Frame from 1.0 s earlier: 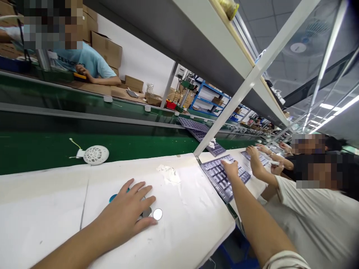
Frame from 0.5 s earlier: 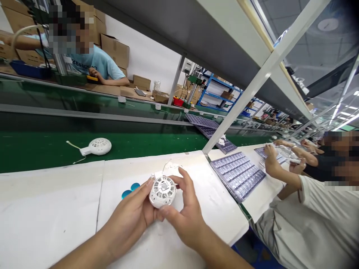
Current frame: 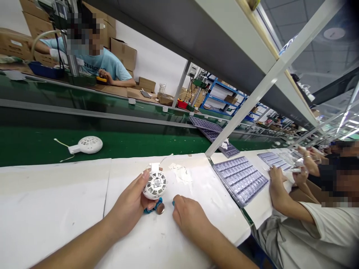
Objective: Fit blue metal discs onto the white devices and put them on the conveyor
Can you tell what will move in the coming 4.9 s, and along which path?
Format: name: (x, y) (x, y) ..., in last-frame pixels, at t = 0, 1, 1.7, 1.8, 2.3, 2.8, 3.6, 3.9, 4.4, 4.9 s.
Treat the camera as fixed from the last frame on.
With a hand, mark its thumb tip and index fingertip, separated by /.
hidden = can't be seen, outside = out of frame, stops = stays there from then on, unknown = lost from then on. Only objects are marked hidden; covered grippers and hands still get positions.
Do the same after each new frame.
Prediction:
white round device: (155, 184) (145, 195) hidden hidden (136, 166) (132, 128) stops
white round device: hidden hidden hidden hidden hidden (249, 166) (161, 183) (147, 178) (156, 187) (156, 191)
blue metal disc: (173, 203) (169, 199) (172, 221) (170, 219) (146, 165) (132, 132) hidden hidden hidden hidden
blue metal disc: hidden hidden hidden hidden hidden hidden hidden (161, 209) (176, 197) (165, 197)
left hand: (151, 169)/(161, 173) (164, 183)/(170, 190) (170, 211)/(176, 195) (169, 206)/(171, 190) (137, 162)/(147, 165) (151, 170)/(151, 176) (155, 175)/(165, 177) (144, 166)/(152, 179) (153, 172)/(161, 177) (159, 178)/(159, 193)
right hand: (178, 208)/(174, 210) (171, 199)/(168, 195) (178, 218)/(165, 188) (177, 216)/(162, 188) (198, 179)/(191, 176) (245, 164)/(249, 162) (161, 197)/(175, 171) (162, 214)/(162, 212) (178, 199)/(176, 195) (169, 199)/(163, 194)

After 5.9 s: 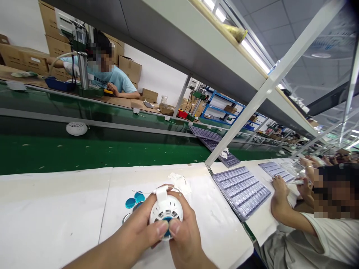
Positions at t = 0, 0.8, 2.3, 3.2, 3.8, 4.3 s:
white round device: (167, 214) (139, 174) (142, 134) stops
white round device: hidden hidden (175, 194) (156, 196) (158, 202) (162, 202)
blue metal disc: (167, 225) (136, 167) hidden hidden hidden hidden
blue metal disc: hidden hidden hidden (175, 206) (164, 207) (167, 204)
left hand: (169, 219)/(175, 203) (136, 170)/(147, 173) (159, 185)/(171, 190) (153, 182)/(161, 182) (159, 189)/(167, 187) (166, 201)/(167, 187)
right hand: (172, 223)/(160, 195) (183, 184)/(179, 185) (170, 203)/(191, 169) (175, 210)/(172, 202) (166, 208)/(160, 203) (167, 206)/(173, 195)

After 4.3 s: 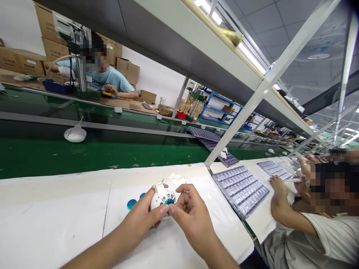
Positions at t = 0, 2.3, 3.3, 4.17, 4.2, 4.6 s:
white round device: (163, 202) (31, 135) stops
white round device: hidden (243, 169) (151, 189) (157, 200) stops
blue metal disc: hidden hidden (166, 212) (162, 206) stops
left hand: (168, 201)/(168, 187) (153, 183)/(150, 184) (145, 175)/(156, 181) (156, 188)/(163, 183) stops
right hand: (169, 206)/(174, 195) (241, 165)/(247, 164) (168, 215)/(170, 212) (166, 206)/(162, 204) stops

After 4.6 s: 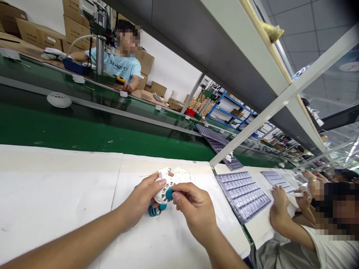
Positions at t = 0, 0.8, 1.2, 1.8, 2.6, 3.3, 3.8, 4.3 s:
white round device: (164, 190) (170, 191) (173, 199) (158, 182) (147, 147) stops
white round device: hidden hidden (252, 177) (252, 177) (229, 167) (160, 167) (165, 174) (165, 177)
blue metal disc: (170, 194) (173, 195) (176, 207) (160, 184) hidden hidden hidden hidden
blue metal disc: hidden hidden hidden hidden hidden (165, 207) (174, 184) (169, 183)
left hand: (166, 178)/(172, 175) (175, 192)/(175, 184) (180, 202)/(175, 199) (169, 176)/(166, 172) (145, 153)/(147, 156) (152, 159)/(159, 165) (160, 169)/(162, 168) (170, 172)/(167, 169)
right hand: (174, 195)/(170, 192) (176, 192)/(174, 177) (184, 201)/(169, 183) (212, 179)/(214, 170) (224, 165)/(237, 162) (162, 212)/(162, 206) (175, 188)/(173, 183) (172, 186)/(168, 181)

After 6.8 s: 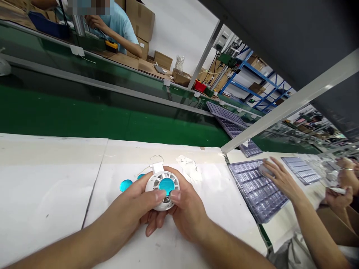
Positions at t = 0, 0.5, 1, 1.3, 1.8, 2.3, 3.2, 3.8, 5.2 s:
white round device: (163, 189) (154, 183) (145, 120) stops
white round device: (266, 170) (266, 170) (276, 166) (250, 158) (124, 152) (127, 156) (143, 172) (148, 179) (111, 128)
blue metal disc: (166, 187) (160, 177) hidden hidden hidden hidden hidden hidden hidden
blue metal disc: hidden hidden hidden hidden hidden (149, 190) (154, 181) (153, 183) (113, 121)
left hand: (167, 187)/(170, 191) (157, 176)/(163, 191) (135, 140)/(139, 146) (143, 153)/(148, 161) (120, 139)/(137, 148) (123, 140)/(136, 156) (150, 165)/(154, 161) (161, 184)/(157, 163) (105, 124)/(120, 129)
right hand: (167, 192)/(156, 171) (174, 180)/(166, 166) (276, 161)/(282, 162) (244, 156)/(262, 150) (153, 193)/(144, 188) (149, 191)/(146, 195) (160, 181)/(152, 177) (156, 184)/(155, 160) (156, 181)/(151, 176)

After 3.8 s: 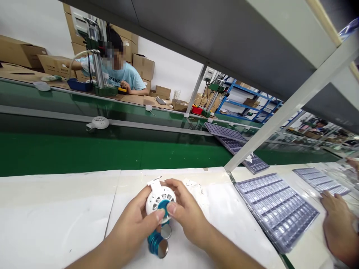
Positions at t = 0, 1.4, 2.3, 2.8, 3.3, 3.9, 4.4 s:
white round device: (161, 203) (130, 163) (142, 124) stops
white round device: hidden hidden hidden (303, 186) (285, 178) (200, 210) (148, 209)
blue metal disc: (164, 208) (130, 155) hidden hidden hidden hidden hidden
left hand: (170, 208)/(165, 189) (124, 158)/(134, 160) (152, 178)/(154, 180) unknown
right hand: (167, 208)/(164, 186) (166, 207)/(161, 203) (131, 242)/(137, 227) (197, 188)/(192, 180) (283, 175)/(289, 176) (177, 214)/(203, 165) (175, 246)/(175, 242)

